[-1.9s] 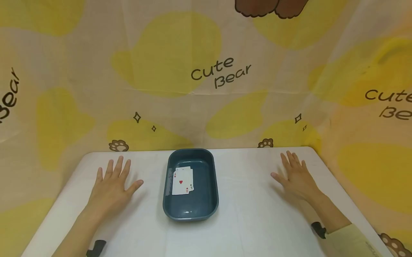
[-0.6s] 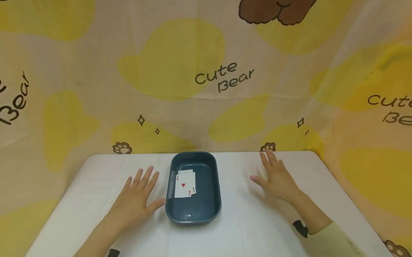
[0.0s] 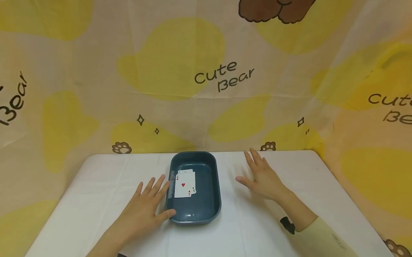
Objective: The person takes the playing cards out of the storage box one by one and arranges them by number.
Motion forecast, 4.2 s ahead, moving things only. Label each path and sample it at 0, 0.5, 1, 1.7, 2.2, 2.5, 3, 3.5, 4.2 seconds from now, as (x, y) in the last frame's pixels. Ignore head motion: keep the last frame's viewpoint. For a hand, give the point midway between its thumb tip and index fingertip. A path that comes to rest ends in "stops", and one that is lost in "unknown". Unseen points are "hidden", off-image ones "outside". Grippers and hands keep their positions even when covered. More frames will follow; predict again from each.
right hand: (239, 165) (226, 167) (214, 167) (196, 169) (185, 169) (182, 168) (179, 178) (179, 185) (179, 187)

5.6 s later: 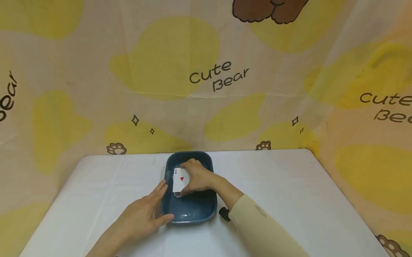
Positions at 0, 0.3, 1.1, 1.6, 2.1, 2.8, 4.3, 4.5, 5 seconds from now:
ace of hearts playing card: (182, 178) (182, 178) (185, 174) (195, 169) (212, 162) (225, 163) (229, 171) stops
right hand: (177, 181) (177, 180) (181, 176) (191, 171) (208, 164) (222, 164) (226, 173) stops

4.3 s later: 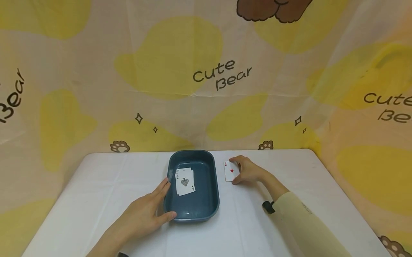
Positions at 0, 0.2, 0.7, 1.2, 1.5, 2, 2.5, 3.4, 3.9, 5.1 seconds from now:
right hand: (228, 172) (228, 172) (228, 173) (230, 166) (230, 161) (224, 157) (209, 162) (190, 171) (182, 173) (178, 185)

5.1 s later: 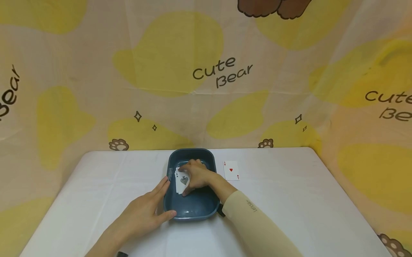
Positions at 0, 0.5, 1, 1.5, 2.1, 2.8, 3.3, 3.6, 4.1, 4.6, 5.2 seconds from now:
ace of spades playing card: (184, 181) (184, 181) (184, 181) (184, 181) (183, 176) (187, 174) (191, 172) (196, 171) (207, 167) (216, 167) (231, 165)
right hand: (178, 183) (177, 184) (178, 184) (178, 183) (176, 180) (180, 177) (183, 175) (189, 173) (199, 170) (209, 169) (225, 167)

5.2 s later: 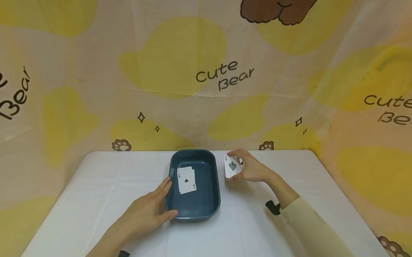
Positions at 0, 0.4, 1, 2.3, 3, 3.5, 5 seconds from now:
ace of spades playing card: (232, 166) (241, 166) (247, 168) (250, 170) stops
right hand: (226, 168) (235, 167) (242, 170) (244, 172) (244, 172) (244, 173) (238, 157)

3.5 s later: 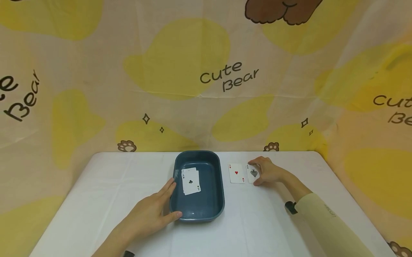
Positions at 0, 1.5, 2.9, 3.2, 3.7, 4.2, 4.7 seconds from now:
right hand: (248, 174) (242, 158) (204, 166) (197, 169) (189, 173) (184, 175) (184, 181)

